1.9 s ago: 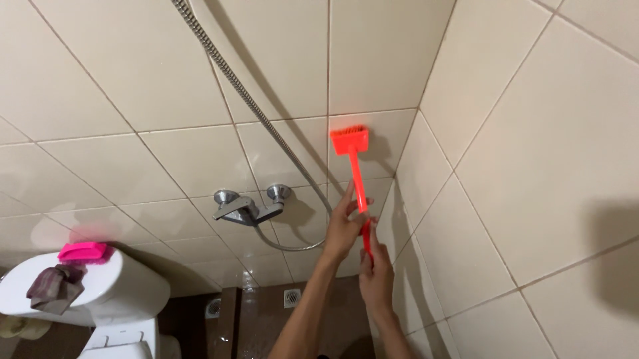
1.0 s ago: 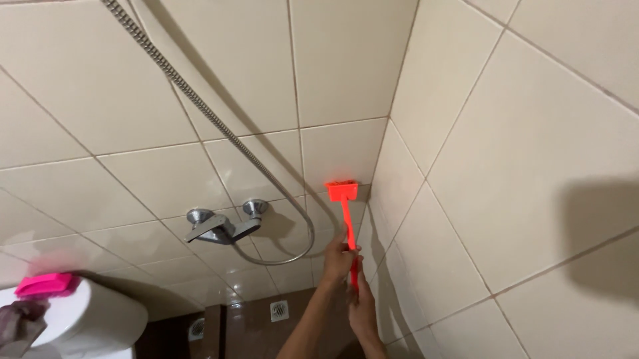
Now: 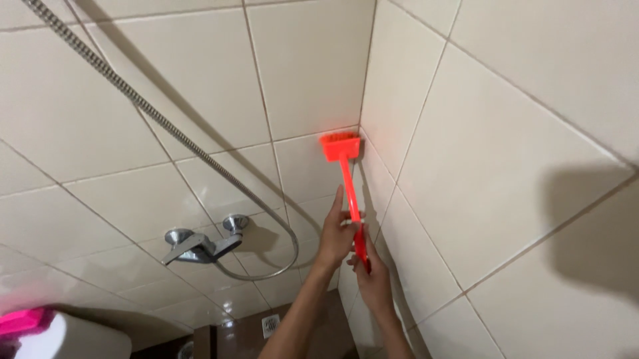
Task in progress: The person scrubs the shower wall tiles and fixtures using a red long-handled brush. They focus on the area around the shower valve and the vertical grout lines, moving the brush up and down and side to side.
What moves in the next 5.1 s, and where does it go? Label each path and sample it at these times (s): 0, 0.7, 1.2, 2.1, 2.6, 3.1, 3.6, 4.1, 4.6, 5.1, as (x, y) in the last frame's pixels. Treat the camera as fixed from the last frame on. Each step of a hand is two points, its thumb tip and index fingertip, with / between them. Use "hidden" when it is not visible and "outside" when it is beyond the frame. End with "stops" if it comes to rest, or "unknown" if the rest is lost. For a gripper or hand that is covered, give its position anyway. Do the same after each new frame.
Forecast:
red long-handled brush: (348, 184) (344, 216) (354, 194) (350, 203) (336, 216) (335, 196) (322, 225) (324, 212) (322, 233) (304, 232)
left hand: (354, 225)/(339, 187) (351, 248)/(337, 216) (361, 229)/(347, 196) (355, 230)/(344, 202) (342, 245)/(331, 219) (342, 227)/(329, 196) (331, 251)/(316, 225) (334, 243)/(321, 216) (332, 257)/(320, 235) (314, 259)/(304, 238)
right hand: (357, 257)/(367, 225) (361, 286)/(361, 263) (362, 273)/(367, 248) (353, 275)/(359, 247) (349, 290)/(351, 262) (347, 272)/(353, 243) (341, 294)/(341, 269) (343, 287)/(345, 259) (342, 301)/(343, 273) (330, 303)/(326, 276)

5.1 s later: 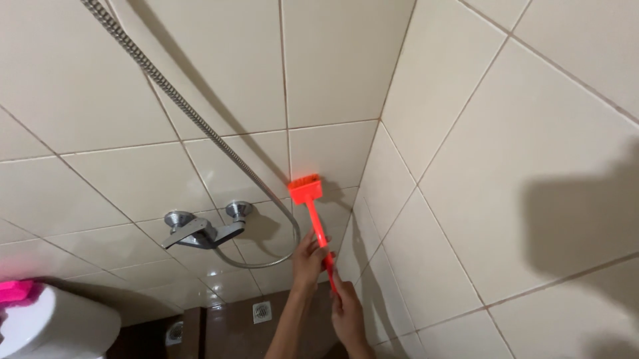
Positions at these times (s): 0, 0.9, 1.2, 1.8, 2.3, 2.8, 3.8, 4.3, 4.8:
red long-handled brush: (316, 220) (303, 205) (289, 194) (290, 208) (319, 205) (323, 215) (160, 196) (143, 195) (77, 125)
left hand: (324, 249)/(314, 226) (315, 238)/(302, 212) (306, 229)/(289, 200) (296, 235)/(289, 214) (324, 231)/(313, 208) (322, 243)/(318, 217) (172, 247)/(155, 208) (148, 250)/(133, 211) (94, 193)/(68, 137)
right hand: (337, 294)/(335, 267) (334, 284)/(326, 257) (322, 277)/(317, 242) (317, 288)/(313, 256) (336, 286)/(339, 250) (323, 295)/(334, 262) (189, 292)/(186, 251) (165, 295)/(172, 253) (122, 249)/(127, 197)

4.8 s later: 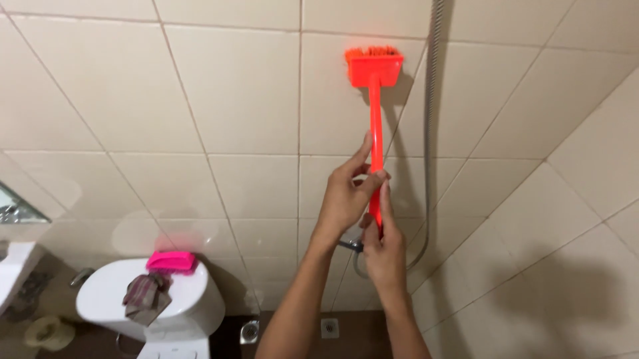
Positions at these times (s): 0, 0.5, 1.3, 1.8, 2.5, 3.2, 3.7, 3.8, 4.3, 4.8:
red long-handled brush: (376, 125) (402, 22) (391, 5) (393, 38) (395, 85) (405, 66) (392, 114) (391, 107) (377, 23) (340, 79)
left hand: (381, 174)/(368, 132) (408, 75)/(393, 7) (416, 48)/(390, 19) (424, 76)/(399, 51) (424, 112)/(411, 88) (423, 102)/(416, 85) (403, 138)/(397, 132) (399, 129)/(393, 124) (396, 47)/(403, 34) (350, 102)/(369, 85)
right hand: (371, 221)/(389, 182) (399, 138)/(420, 87) (415, 131)/(372, 95) (365, 156)/(343, 143) (367, 192)/(384, 184) (374, 182)/(401, 177) (372, 216)/(383, 207) (372, 209)/(384, 202) (348, 154)/(353, 139) (348, 180)/(340, 177)

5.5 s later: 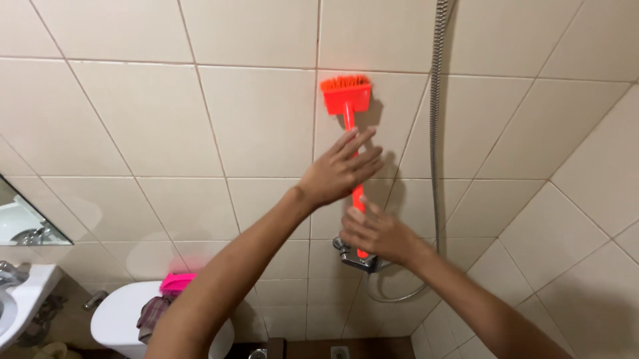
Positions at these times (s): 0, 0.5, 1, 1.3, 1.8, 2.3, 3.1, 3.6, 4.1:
red long-handled brush: (354, 153) (364, 168) (378, 158) (384, 175) (404, 155) (396, 187) (381, 196) (372, 154) (351, 190)
left hand: (365, 174)/(381, 158) (371, 187)/(392, 174) (386, 181)/(404, 170) (391, 197)/(413, 187) (411, 176)/(435, 166) (405, 205)/(426, 200) (387, 215)/(402, 208) (379, 179)/(391, 172) (356, 212)/(368, 205)
right hand: (355, 237)/(346, 232) (368, 251)/(355, 243) (376, 245)/(361, 237) (379, 261)/(365, 252) (397, 244)/(375, 232) (388, 267)/(370, 256) (381, 273)/(361, 264) (366, 238)/(349, 231) (351, 268)/(341, 262)

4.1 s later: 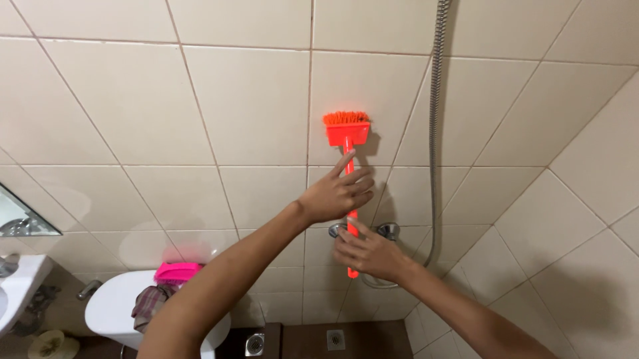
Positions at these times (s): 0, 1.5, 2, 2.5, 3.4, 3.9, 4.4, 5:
red long-handled brush: (350, 177) (335, 163) (331, 186) (330, 177) (324, 199) (348, 185) (356, 210) (363, 216)
left hand: (356, 200)/(367, 193) (340, 187)/(343, 184) (309, 190)/(307, 158) (326, 199)/(335, 183) (323, 214)/(324, 198) (347, 238)/(344, 205) (357, 260)/(351, 229) (365, 270)/(358, 236)
right hand: (350, 256)/(340, 250) (331, 242)/(330, 239) (330, 258)/(328, 259) (317, 251)/(305, 249) (323, 275)/(313, 270) (350, 261)/(341, 257) (360, 284)/(366, 261) (369, 288)/(373, 268)

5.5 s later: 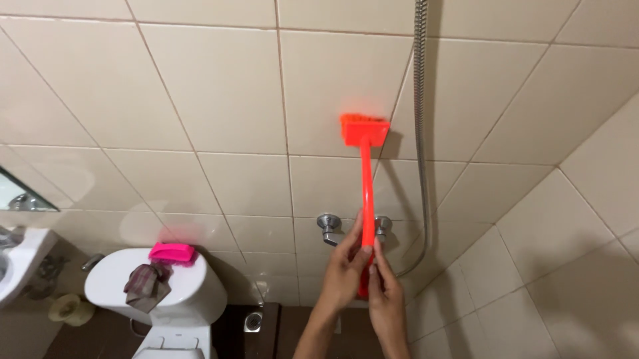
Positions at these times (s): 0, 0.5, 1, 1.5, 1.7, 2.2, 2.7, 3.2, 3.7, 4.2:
red long-handled brush: (367, 187) (363, 168) (364, 172) (366, 173) (368, 172) (361, 184) (349, 204) (337, 160) (322, 209) (307, 173)
left hand: (369, 247)/(360, 212) (377, 225)/(359, 185) (382, 224)/(358, 178) (382, 213)/(358, 170) (383, 213)/(359, 169) (377, 222)/(353, 182) (362, 243)/(342, 202) (343, 202)/(324, 154) (323, 246)/(314, 206) (312, 215)/(298, 174)
right hand: (373, 266)/(377, 242) (379, 251)/(378, 223) (383, 254)/(381, 229) (379, 263)/(382, 231) (383, 264)/(384, 234) (381, 268)/(392, 236) (363, 279)/(366, 259) (342, 239)/(353, 214) (320, 273)/(331, 252) (313, 244)/(324, 218)

